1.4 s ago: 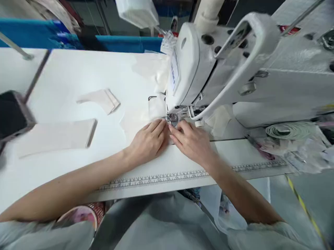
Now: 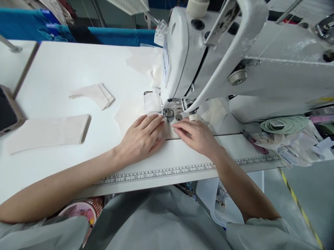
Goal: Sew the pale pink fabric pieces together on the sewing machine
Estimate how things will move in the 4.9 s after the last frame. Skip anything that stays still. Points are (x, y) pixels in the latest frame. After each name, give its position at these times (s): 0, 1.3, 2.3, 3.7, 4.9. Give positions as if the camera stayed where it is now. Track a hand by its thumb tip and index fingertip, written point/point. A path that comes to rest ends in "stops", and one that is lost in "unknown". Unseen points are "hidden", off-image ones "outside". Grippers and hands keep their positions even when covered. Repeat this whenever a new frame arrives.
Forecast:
left hand: (164, 138)/(165, 125) (159, 136)/(164, 137) (162, 133)/(163, 133) (166, 135)/(165, 133) (162, 132)/(165, 129)
right hand: (176, 128)/(172, 129) (176, 139)/(172, 139) (176, 138)/(171, 135) (172, 140)/(171, 139) (171, 138)/(169, 135)

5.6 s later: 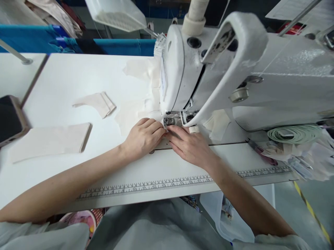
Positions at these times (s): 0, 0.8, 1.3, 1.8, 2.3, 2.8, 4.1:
left hand: (165, 132)/(164, 132) (163, 135)/(165, 136) (164, 136)/(165, 137) (165, 136)/(165, 137) (164, 137)/(165, 138) (164, 142)/(165, 140) (160, 137)/(165, 132)
right hand: (171, 141)/(166, 135) (173, 146)/(170, 141) (175, 147)/(171, 143) (175, 147)/(171, 142) (175, 146)/(171, 143) (174, 144)/(169, 139) (172, 136)/(166, 127)

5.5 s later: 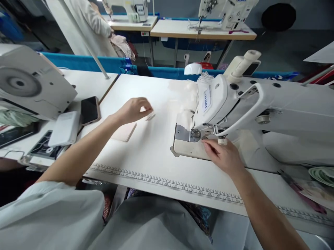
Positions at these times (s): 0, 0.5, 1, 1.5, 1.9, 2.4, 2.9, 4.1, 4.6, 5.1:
curved pale pink fabric piece: (147, 112) (143, 111) (142, 113) (145, 118) (146, 120) (144, 120) (145, 120) (146, 124) (152, 147) (184, 149)
curved pale pink fabric piece: hidden hidden hidden hidden hidden (142, 116) (143, 116) (144, 118) (145, 122) (145, 122)
left hand: (154, 111)/(153, 113) (143, 117)/(143, 121) (142, 119)/(140, 120) (145, 122)/(147, 123) (149, 129)/(148, 129) (150, 130)/(148, 132) (147, 128)/(147, 132) (146, 132)/(146, 137) (156, 144)/(154, 143) (183, 138)/(186, 134)
right hand: (206, 144)/(202, 143) (204, 145)/(200, 143) (205, 145)/(199, 143) (204, 147)/(199, 145) (204, 148)/(198, 144) (203, 147)/(199, 142) (203, 146)/(199, 142) (203, 148)/(198, 142) (205, 149)/(200, 145) (195, 157)/(191, 150)

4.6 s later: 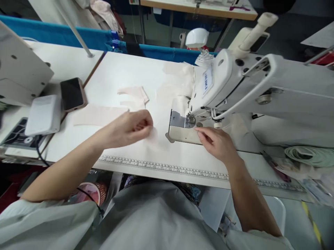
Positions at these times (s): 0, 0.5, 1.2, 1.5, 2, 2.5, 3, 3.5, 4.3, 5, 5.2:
curved pale pink fabric piece: (148, 132) (180, 134) (183, 139) (183, 140) (182, 139) (182, 139) (182, 139) (182, 140) (187, 135) hidden hidden
long pale pink fabric piece: (100, 116) (100, 116) (106, 116) (107, 117) (103, 117) (104, 117) (103, 116) (127, 144) (161, 150) (174, 138) (174, 137)
left hand: (152, 129)/(150, 128) (179, 123)/(181, 120) (111, 120)/(108, 121) (109, 117)/(107, 121) (110, 120)/(111, 122) (113, 122)/(114, 124) (115, 123)/(115, 125) (138, 142)/(139, 144) (173, 142)/(170, 145) (181, 128)/(181, 129) (182, 127)/(181, 128)
right hand: (200, 133)/(195, 130) (190, 141)/(186, 135) (196, 135)/(191, 132) (197, 134)/(191, 131) (197, 136)/(190, 130) (198, 136)/(190, 131) (198, 136)/(191, 130) (198, 136)/(192, 130) (183, 167)/(174, 164) (192, 147)/(186, 149) (191, 148)/(187, 151)

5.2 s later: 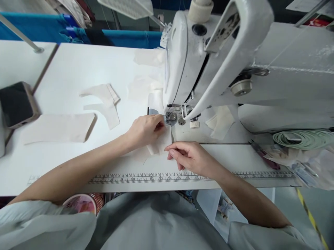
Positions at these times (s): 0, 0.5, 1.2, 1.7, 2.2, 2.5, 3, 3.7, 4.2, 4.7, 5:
long pale pink fabric piece: (150, 142) (149, 143) (148, 143) (144, 141) (144, 140) (144, 139) (144, 139) (145, 137) (138, 143) stops
sheer cream fabric piece: (220, 122) (220, 122) (220, 122) (220, 122) (220, 122) (220, 122) (220, 122) (220, 122) (223, 121) (223, 123) (227, 124)
left hand: (161, 128)/(160, 128) (162, 127)/(159, 129) (164, 127)/(160, 127) (132, 136)/(129, 130) (149, 149)/(150, 151) (151, 150)/(153, 151) (157, 152)/(152, 154) (159, 158)/(164, 153) (205, 154)/(208, 153) (218, 135)/(219, 139) (216, 137)/(216, 139)
right hand: (170, 152)/(166, 156) (170, 148)/(168, 155) (170, 138)/(168, 129) (170, 137)/(165, 128) (173, 136)/(164, 129) (174, 136)/(164, 128) (174, 136)/(165, 128) (190, 133)/(183, 130) (230, 136)/(223, 139) (233, 137)/(224, 140) (241, 134)/(235, 136)

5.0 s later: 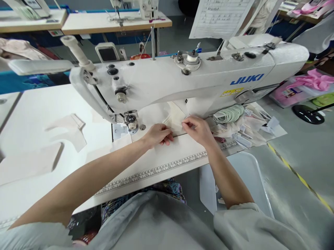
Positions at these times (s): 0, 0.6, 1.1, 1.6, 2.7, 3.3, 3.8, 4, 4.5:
long pale pink fabric piece: (110, 149) (110, 149) (110, 149) (110, 149) (110, 149) (110, 149) (110, 149) (110, 149) (98, 154)
sheer cream fabric piece: (176, 119) (193, 112) (152, 154) (115, 155) (126, 147) stops
left hand: (172, 132)/(171, 134) (176, 127)/(176, 122) (138, 139)/(155, 147) (104, 145)/(106, 148) (124, 134)/(126, 135) (124, 133)/(126, 135) (125, 133)/(126, 135) (120, 132)/(124, 133) (126, 152)/(128, 141)
right hand: (184, 124)/(182, 127) (199, 116)/(194, 112) (153, 157)/(151, 151) (110, 173)/(106, 171) (125, 156)/(123, 161) (133, 146)/(130, 139) stops

